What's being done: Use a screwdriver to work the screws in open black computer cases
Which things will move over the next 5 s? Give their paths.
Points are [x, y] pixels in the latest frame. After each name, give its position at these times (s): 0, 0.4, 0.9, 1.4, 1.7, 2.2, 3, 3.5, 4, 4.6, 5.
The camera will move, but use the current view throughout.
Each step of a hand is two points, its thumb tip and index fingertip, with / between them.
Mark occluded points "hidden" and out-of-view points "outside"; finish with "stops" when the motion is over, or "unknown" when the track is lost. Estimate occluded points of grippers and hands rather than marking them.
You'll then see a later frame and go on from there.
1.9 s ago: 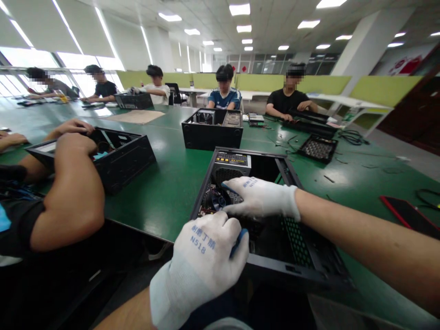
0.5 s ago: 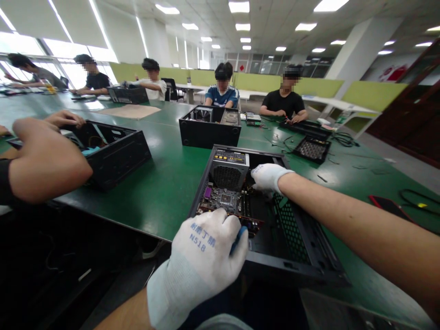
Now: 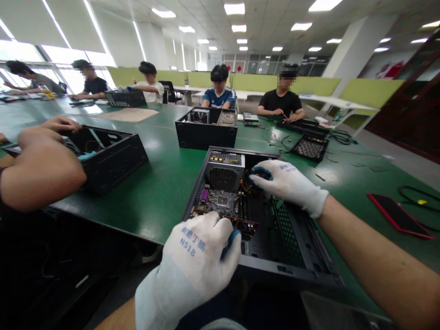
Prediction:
round black CPU cooler fan: [257, 175] [264, 175] [265, 176] stops
left hand: [234, 233]/[225, 243] [240, 215]/[230, 219] [229, 203]/[232, 197] [224, 203]/[231, 194] [226, 204]/[229, 196] [223, 204]/[228, 197] [222, 198]/[228, 191] [224, 203]/[228, 196] stops
right hand: [250, 177]/[253, 176] [260, 175]/[259, 171] [261, 178]/[260, 166] [259, 180]/[258, 168] stops

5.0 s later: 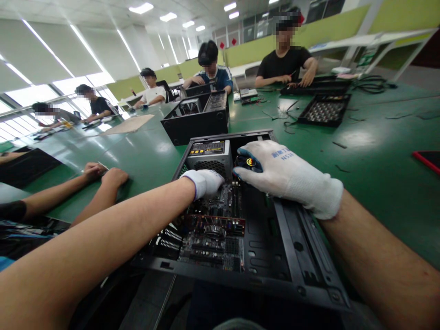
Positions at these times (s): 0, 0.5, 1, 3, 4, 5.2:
black computer case with dark motherboard: [233, 216] [233, 216] [233, 216] [139, 198] [78, 179] [78, 179]
round black CPU cooler fan: [248, 162] [248, 162] [248, 162] [155, 164] hidden hidden
black computer case with blue motherboard: [197, 117] [197, 117] [197, 117] [197, 117] [189, 128] [221, 187]
left hand: [215, 196]/[221, 187] [216, 195]/[222, 186] [214, 203]/[222, 192] [193, 247]/[194, 232] [185, 224]/[187, 223] [174, 226]/[174, 213]
right hand: [237, 170]/[239, 153] [237, 170]/[240, 154] [236, 170]/[239, 154] [163, 167]/[173, 151] [195, 132]/[200, 123] [262, 242]/[259, 220]

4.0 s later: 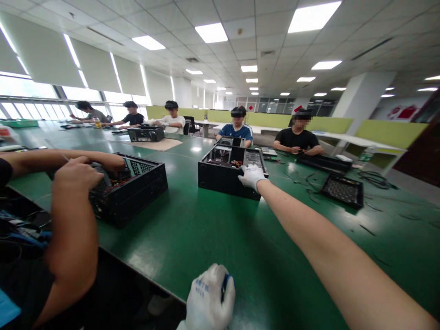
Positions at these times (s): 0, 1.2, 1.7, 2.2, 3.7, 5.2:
black computer case with blue motherboard: [230, 171] [304, 253] [332, 306] [324, 300] [317, 300] [317, 300]
silver CPU heatsink: hidden [267, 248] [267, 248] [267, 248] [266, 239] [282, 213]
left hand: [227, 280]/[228, 278] [261, 290]/[251, 270] outside outside outside outside
right hand: [237, 177]/[242, 170] outside/[357, 312] unknown

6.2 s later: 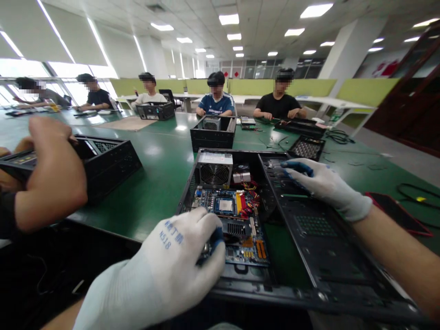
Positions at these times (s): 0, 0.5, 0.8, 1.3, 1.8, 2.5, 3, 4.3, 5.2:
black computer case with blue motherboard: [258, 227] [258, 227] [258, 227] [258, 227] [258, 227] [258, 227] [258, 227] [258, 227] [246, 218]
left hand: [219, 238]/[219, 235] [231, 202]/[230, 196] [232, 205]/[229, 200] [231, 211]/[226, 206] [224, 209]/[222, 204] [225, 211]/[225, 202] [223, 211]/[226, 203] [225, 212]/[226, 202] [248, 195]/[238, 190]
right hand: [285, 169]/[282, 166] [284, 169]/[279, 166] [282, 175]/[277, 167] [281, 178]/[275, 166] [282, 178]/[274, 164] [281, 179]/[273, 166] [281, 180]/[273, 165] [280, 179]/[273, 167] [313, 188]/[306, 176]

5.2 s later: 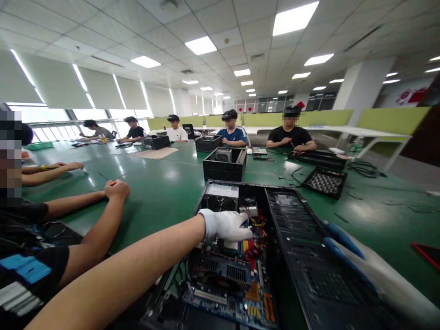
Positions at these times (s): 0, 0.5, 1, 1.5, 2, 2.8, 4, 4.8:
black computer case with blue motherboard: [251, 261] [231, 247] [156, 215] [129, 193] stops
black computer case with blue-bladed fan: [225, 164] [225, 164] [225, 164] [225, 164] [223, 167] [224, 172] [244, 245] [249, 260]
left hand: [253, 234]/[244, 226] [201, 275]/[208, 276] [199, 289]/[203, 281] [196, 260]/[197, 264] [151, 193]/[154, 188] [160, 203]/[160, 197] [180, 253]/[182, 260] [198, 282]/[188, 298]
right hand: [325, 232]/[318, 218] [288, 223]/[282, 211] [194, 187]/[199, 184] [214, 183]/[222, 172] [224, 173]/[231, 161] [223, 172]/[230, 169] [264, 297]/[281, 317] outside

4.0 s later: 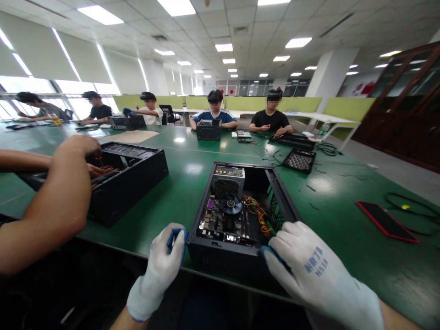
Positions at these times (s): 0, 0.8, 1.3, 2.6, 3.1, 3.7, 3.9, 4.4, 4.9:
black computer case with blue-bladed fan: [242, 215] [249, 226] stops
left hand: [183, 229]/[185, 236] [207, 249]/[198, 264] [207, 249]/[199, 263] [204, 249]/[196, 267] stops
right hand: [265, 251]/[278, 263] [276, 277]/[293, 293] [277, 277]/[293, 293] [277, 278]/[290, 291] [277, 280]/[286, 289] [273, 270]/[287, 276] [251, 238]/[260, 231] [233, 221]/[234, 220] [232, 222]/[231, 222]

